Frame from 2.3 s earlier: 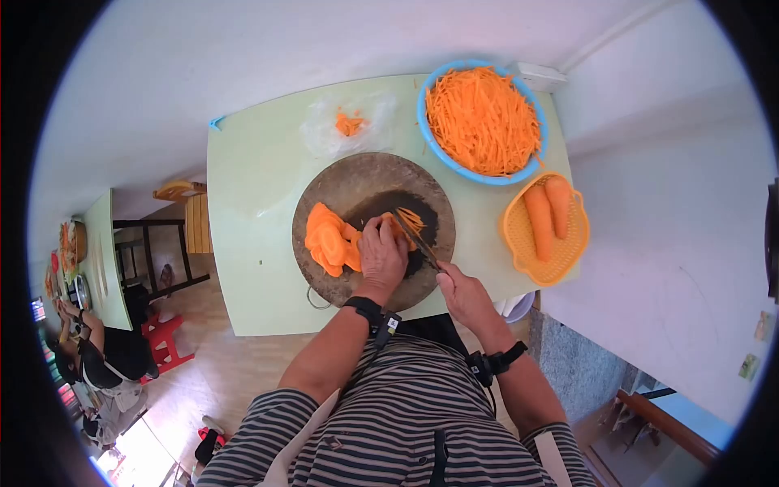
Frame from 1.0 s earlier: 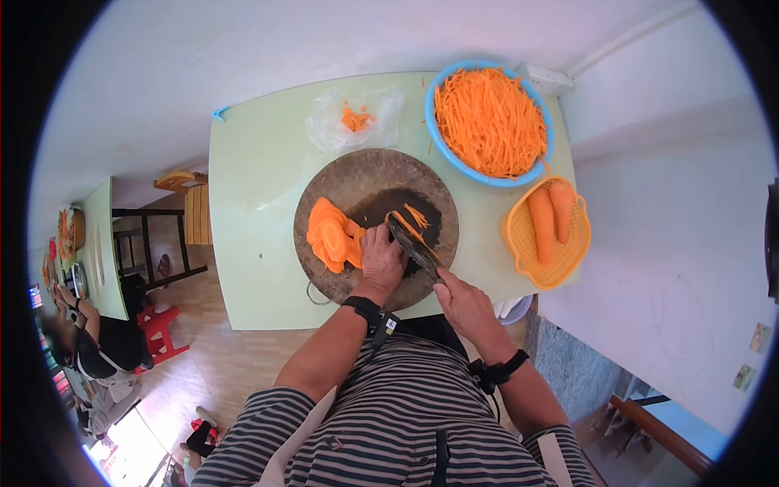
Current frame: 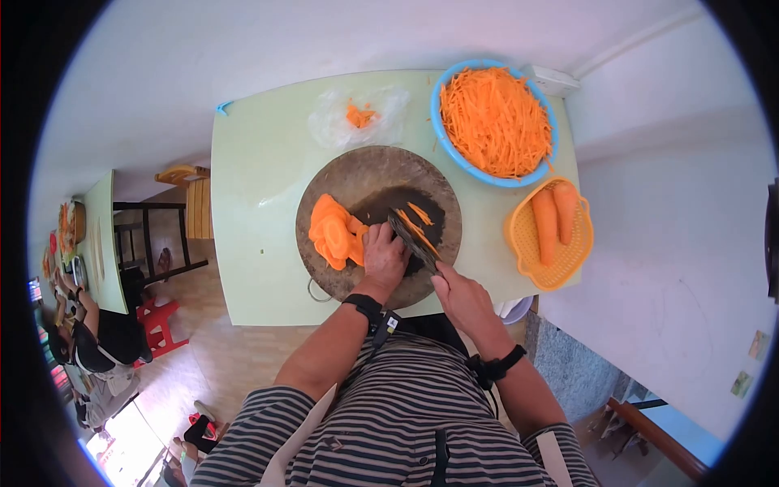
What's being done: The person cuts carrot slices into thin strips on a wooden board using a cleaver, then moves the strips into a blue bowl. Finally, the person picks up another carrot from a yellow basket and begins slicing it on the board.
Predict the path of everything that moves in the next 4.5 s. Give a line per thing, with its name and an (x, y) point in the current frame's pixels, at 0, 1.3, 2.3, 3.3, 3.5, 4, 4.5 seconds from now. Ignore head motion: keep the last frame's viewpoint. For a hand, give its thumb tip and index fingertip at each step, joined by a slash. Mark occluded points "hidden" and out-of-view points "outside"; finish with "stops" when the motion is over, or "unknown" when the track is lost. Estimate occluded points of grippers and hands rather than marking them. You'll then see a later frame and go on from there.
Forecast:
dark steel cleaver: (414, 242) (419, 239) (416, 244) (415, 243) (402, 229) (416, 244) (418, 223)
right hand: (435, 280)/(440, 267) (442, 274)/(443, 263) (443, 284)/(445, 272) (443, 283)/(445, 270) (428, 263)/(432, 253) (444, 285)/(446, 272) (438, 257)/(439, 248)

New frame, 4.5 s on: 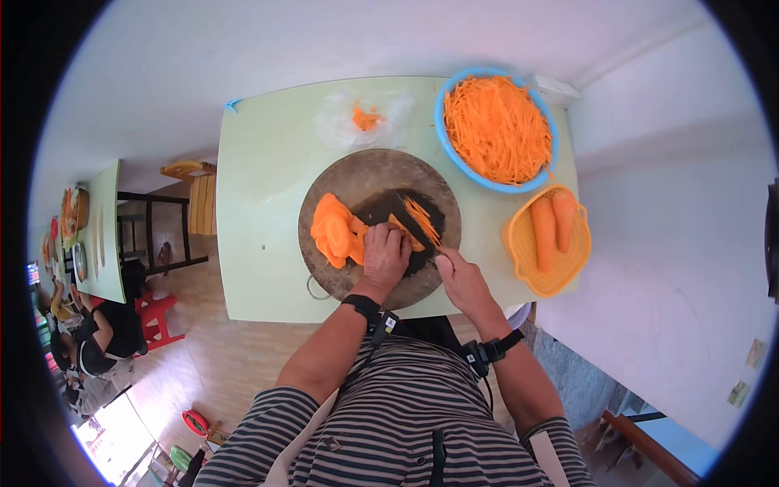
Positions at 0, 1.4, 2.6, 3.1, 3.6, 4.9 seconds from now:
dark steel cleaver: (417, 224) (403, 235) (418, 237) (402, 233) (413, 216) (416, 242)
right hand: (436, 259)/(437, 250) (428, 270)/(433, 261) (442, 271)/(444, 262) (424, 267)/(430, 259) (434, 252)/(433, 250) (446, 283)/(446, 274)

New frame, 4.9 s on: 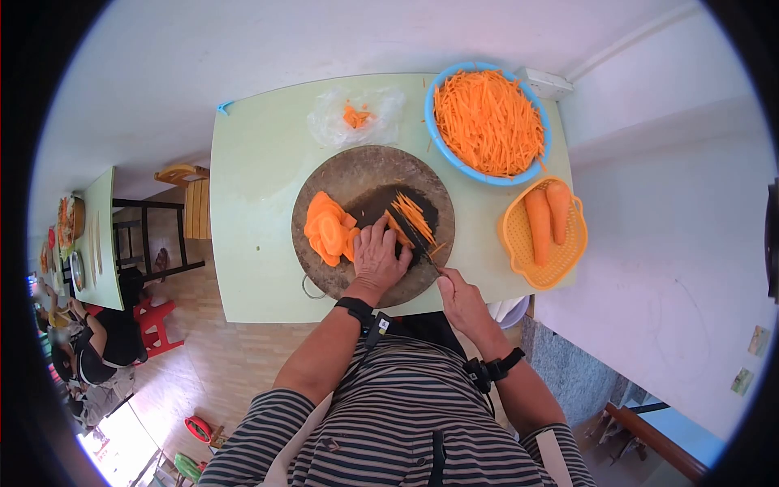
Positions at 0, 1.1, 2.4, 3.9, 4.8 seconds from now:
dark steel cleaver: (410, 237) (394, 228) (391, 226) (407, 244) (409, 241)
right hand: (441, 278)/(441, 270) (417, 262)/(423, 255) (415, 262)/(422, 256) (434, 281)/(435, 274) (433, 278)/(433, 272)

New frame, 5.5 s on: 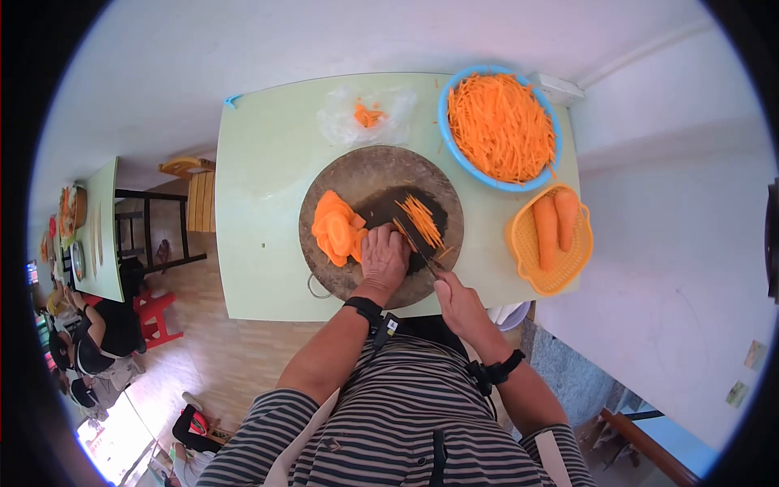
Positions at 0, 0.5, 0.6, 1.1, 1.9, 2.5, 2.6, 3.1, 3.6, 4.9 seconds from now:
dark steel cleaver: (417, 245) (418, 222) (423, 228) (411, 242) (415, 245) (419, 226) (423, 237) (424, 259) (431, 256) (426, 234)
right hand: (438, 282)/(439, 277) (431, 259)/(432, 254) (442, 264)/(441, 259) (430, 279)/(433, 273) (435, 280)/(435, 276) (441, 265)/(440, 261) (444, 271)/(442, 268) (447, 294)/(447, 291) (450, 290)/(447, 286) (448, 275)/(444, 275)

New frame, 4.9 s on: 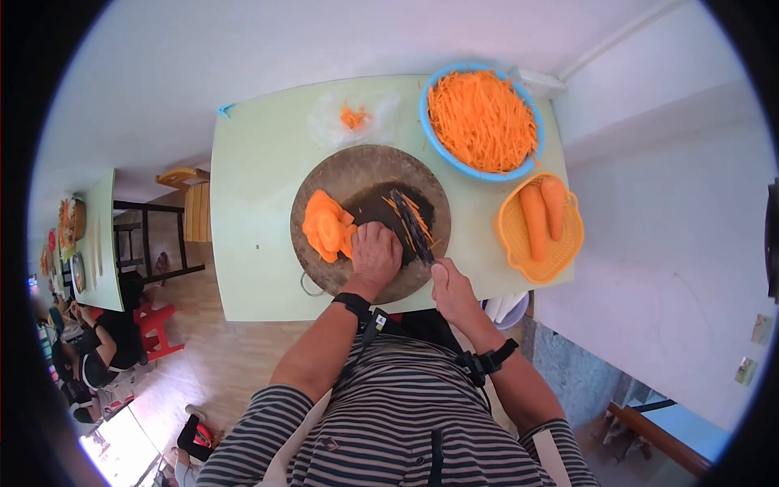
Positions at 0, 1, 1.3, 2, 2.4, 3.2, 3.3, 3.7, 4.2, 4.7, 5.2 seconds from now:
dark steel cleaver: (413, 226) (416, 239) (430, 230) (420, 246) (413, 253) (409, 252) (414, 255) (420, 251) (420, 242) (415, 247) (414, 247)
left hand: (395, 240)/(392, 236) (401, 242)/(393, 231) (399, 238)/(392, 229) (391, 236)/(385, 234) (391, 237)/(387, 238) (390, 237)/(386, 238) (390, 236)/(386, 238) (386, 238)/(386, 237) (379, 239)/(372, 222) (377, 249)/(370, 231) (359, 258)/(344, 256)
right hand: (436, 264)/(433, 266) (438, 271)/(431, 277) (453, 268)/(443, 276) (445, 278)/(437, 286) (438, 283)/(431, 289) (428, 279)/(429, 280) (437, 286)/(435, 287) (445, 284)/(439, 289) (445, 275)/(440, 282) (446, 279)/(441, 283) (445, 270)/(441, 281)

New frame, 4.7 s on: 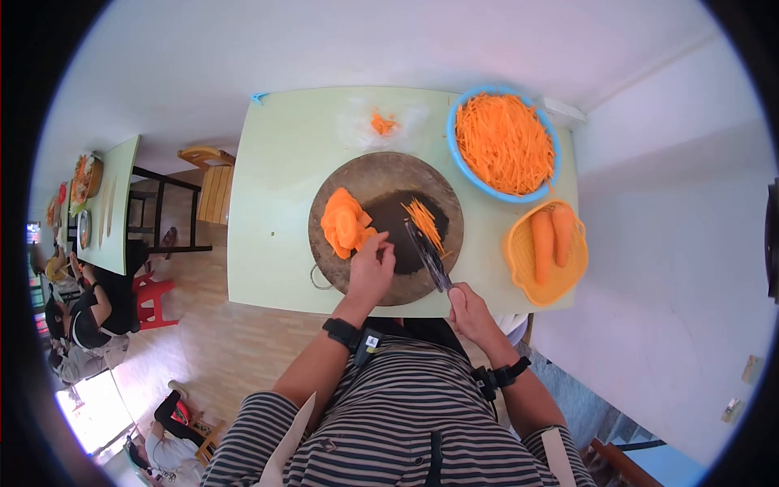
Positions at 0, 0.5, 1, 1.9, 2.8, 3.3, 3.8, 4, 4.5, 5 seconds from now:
oval carrot slice: (366, 240) (368, 244) (376, 260) (407, 250) (406, 255) hidden hidden hidden (410, 250) hidden
left hand: (391, 251)/(386, 233) (372, 258)/(357, 255) (365, 264)/(360, 261) (403, 247)/(395, 234) (407, 264)/(406, 254) stops
right hand: (453, 288)/(447, 293) (453, 280)/(448, 291) (453, 277)/(449, 284) (458, 274)/(455, 272) (440, 300)/(445, 287) (438, 297)/(443, 286) (440, 289)/(443, 280) (440, 297)/(444, 287) (439, 279)/(442, 270) (435, 289)/(441, 281)

